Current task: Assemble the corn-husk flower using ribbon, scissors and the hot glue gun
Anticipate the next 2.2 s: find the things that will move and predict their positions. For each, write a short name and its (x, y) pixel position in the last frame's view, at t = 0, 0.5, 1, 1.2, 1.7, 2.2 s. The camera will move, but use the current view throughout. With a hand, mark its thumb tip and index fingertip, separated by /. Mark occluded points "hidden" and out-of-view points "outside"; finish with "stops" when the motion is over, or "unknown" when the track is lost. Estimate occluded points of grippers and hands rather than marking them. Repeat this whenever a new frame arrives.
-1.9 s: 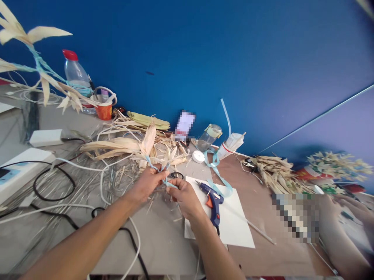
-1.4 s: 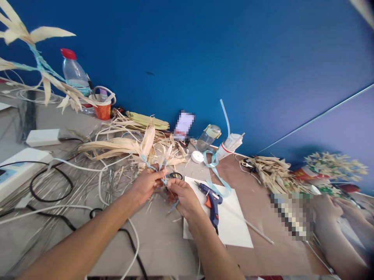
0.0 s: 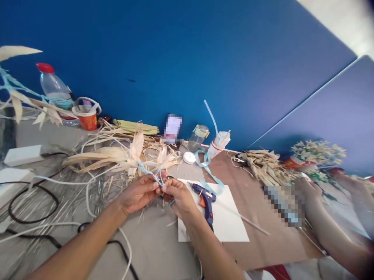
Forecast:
left hand: (160, 184)/(161, 180) (164, 182)/(162, 182) (164, 182)/(167, 179) (161, 181)/(165, 179) (161, 183)/(161, 185) (162, 184)/(160, 188)

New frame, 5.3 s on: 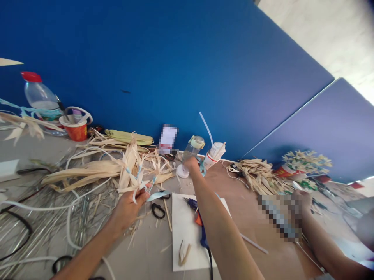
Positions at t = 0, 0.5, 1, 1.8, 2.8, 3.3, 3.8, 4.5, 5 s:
corn-husk flower sprig with blue ribbon-wrapped stem: (140, 184) (141, 184) (140, 183) (142, 185) (145, 187) (143, 187) (152, 183) (151, 186) (148, 186)
small single corn-husk flower: hidden hidden (184, 145) (178, 185) (165, 200) (150, 208) (169, 196) (168, 201) (167, 201)
left hand: (151, 193)/(152, 187) (151, 195)/(151, 187) (149, 192)/(150, 186) (152, 193)/(152, 187) (154, 196)/(154, 192) (154, 196)/(149, 190) (149, 193)/(155, 194) (155, 196)/(155, 199) (154, 197)/(153, 199)

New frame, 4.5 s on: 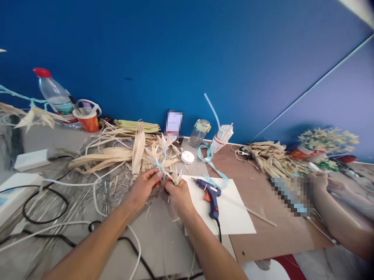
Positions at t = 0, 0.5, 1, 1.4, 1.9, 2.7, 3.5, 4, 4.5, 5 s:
corn-husk flower sprig with blue ribbon-wrapped stem: (160, 166) (157, 166) (155, 169) (157, 170) (157, 168) (154, 169) (163, 167) (163, 168) (163, 170) (167, 170)
small single corn-husk flower: (176, 178) (175, 179) (174, 178) (172, 181) (174, 178) (163, 185) (181, 170) (177, 174) (180, 175) (184, 173)
left hand: (164, 174)/(165, 177) (163, 175)/(163, 177) (161, 173)/(161, 179) (164, 176)/(161, 178) (162, 178)/(164, 178) (164, 179)/(163, 180) (171, 182)/(168, 186) (172, 184)/(168, 188) (170, 183)/(166, 190) (171, 183)/(165, 188)
right hand: (164, 183)/(166, 186) (159, 185)/(163, 187) (161, 183)/(166, 186) (160, 188)/(163, 190) (163, 188)/(166, 187) (163, 189)/(162, 188) (171, 178)/(170, 178) (172, 183)/(172, 187) (170, 181)/(167, 183) (170, 180)/(171, 185)

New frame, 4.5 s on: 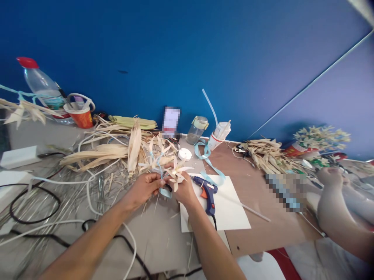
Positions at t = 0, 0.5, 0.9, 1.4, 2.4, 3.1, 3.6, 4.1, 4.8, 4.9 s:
corn-husk flower sprig with blue ribbon-wrapped stem: (160, 167) (164, 167) (167, 167) (162, 167) (161, 167) (144, 158) (148, 159) (151, 157) stops
small single corn-husk flower: (176, 173) (181, 171) (182, 172) (179, 175) (175, 178) (167, 156) (171, 159) (174, 164) stops
blue hot glue gun: (208, 189) (208, 189) (208, 189) (208, 189) (208, 189) (208, 189) (208, 189) (209, 190) (233, 187) (230, 185)
left hand: (167, 181)/(163, 187) (168, 180)/(162, 186) (166, 181)/(166, 176) (166, 181)/(163, 181) (165, 182)/(162, 182) (152, 167)/(147, 169) (156, 170)/(151, 170) (159, 172)/(154, 172) stops
right hand: (167, 179)/(163, 181) (166, 178)/(168, 182) (171, 175)/(177, 185) (168, 176)/(166, 178) (164, 179)/(162, 177) (182, 166)/(184, 164) (196, 160)/(195, 158) (209, 190)/(214, 198) (237, 190)/(222, 188) (233, 193)/(219, 188)

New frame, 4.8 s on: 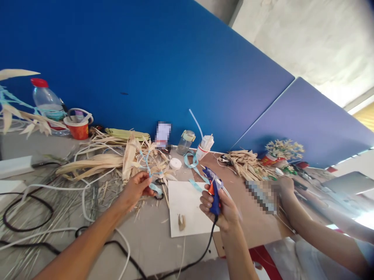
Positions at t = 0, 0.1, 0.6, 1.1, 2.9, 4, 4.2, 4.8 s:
small single corn-husk flower: (166, 174) (166, 173) (163, 167) stops
blue hot glue gun: (213, 185) (210, 183) (177, 183) (168, 183) stops
right hand: (218, 190)/(207, 190) (214, 191)/(204, 189) (170, 194)/(168, 191) (163, 191)/(161, 189) (163, 189)/(159, 181) (164, 189)/(162, 186) stops

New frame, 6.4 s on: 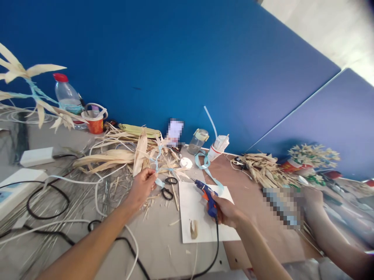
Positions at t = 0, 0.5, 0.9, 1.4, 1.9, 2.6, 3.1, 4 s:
corn-husk flower sprig with blue ribbon-wrapped stem: (157, 163) (156, 163) (160, 164) (155, 162) (157, 162) (165, 167) stops
small single corn-husk flower: (176, 171) (176, 171) (180, 174) (178, 169) (176, 162) (181, 148) (181, 173) (179, 175)
blue hot glue gun: (209, 194) (206, 203) stops
left hand: (160, 173)/(157, 175) (161, 173)/(157, 176) (163, 175)/(158, 178) (158, 172)/(155, 175) (160, 173)/(157, 176) (167, 178)/(162, 182) (163, 175)/(159, 179) (164, 176)/(160, 181)
right hand: (210, 192)/(208, 205) (210, 201)/(219, 221) (181, 190)/(174, 189) (167, 185)/(163, 184) (164, 169)/(163, 166) (166, 169)/(168, 167) (167, 171)/(170, 170) (166, 171)/(170, 170)

